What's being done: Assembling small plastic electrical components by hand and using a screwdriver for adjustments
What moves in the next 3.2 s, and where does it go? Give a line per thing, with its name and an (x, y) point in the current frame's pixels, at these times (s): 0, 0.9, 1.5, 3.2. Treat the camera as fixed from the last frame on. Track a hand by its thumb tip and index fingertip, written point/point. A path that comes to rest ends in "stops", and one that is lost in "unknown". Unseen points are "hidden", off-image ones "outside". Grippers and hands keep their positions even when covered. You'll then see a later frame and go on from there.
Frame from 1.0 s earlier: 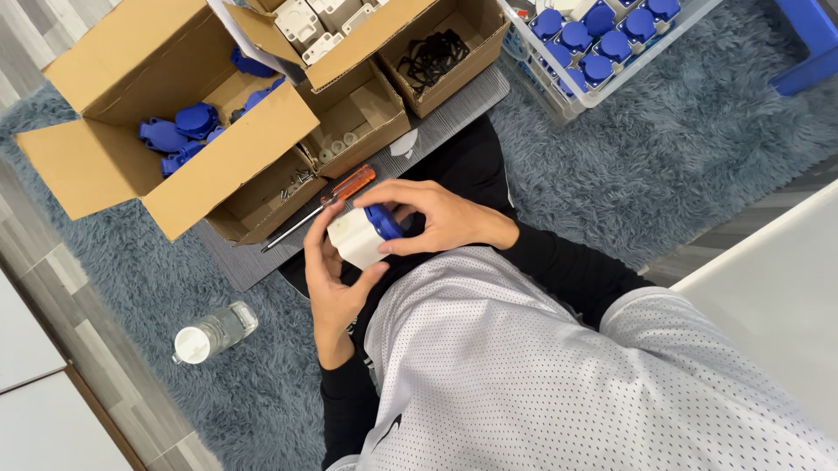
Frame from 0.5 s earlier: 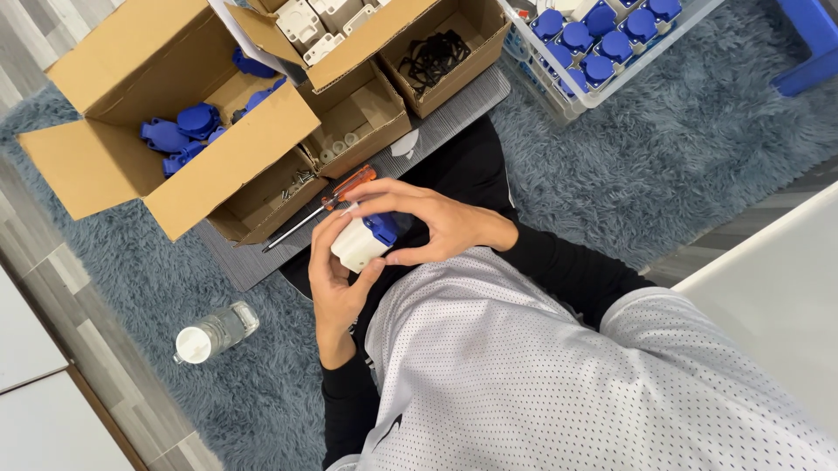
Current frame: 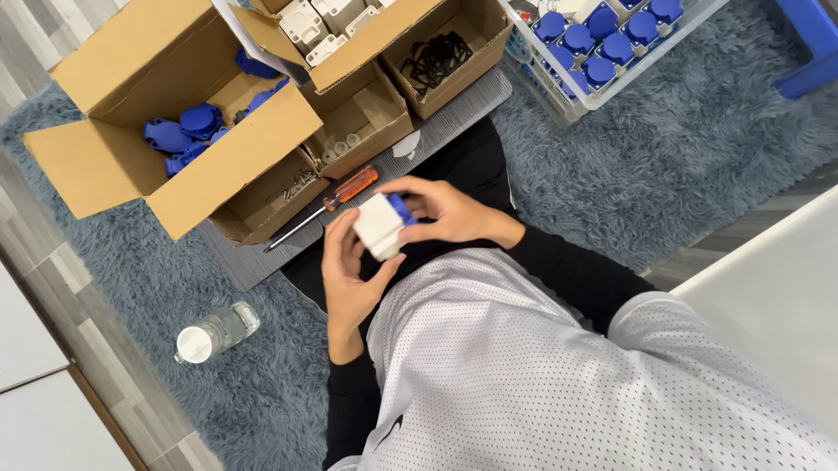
white socket with blue cap: (382, 224) (590, 16) hidden hidden
left hand: (403, 257)/(355, 209) (396, 253)/(384, 223) (301, 230)/(288, 209) unknown
right hand: (400, 236)/(377, 184) (610, 3)/(587, 22) (519, 69)/(539, 56) (521, 72)/(543, 50)

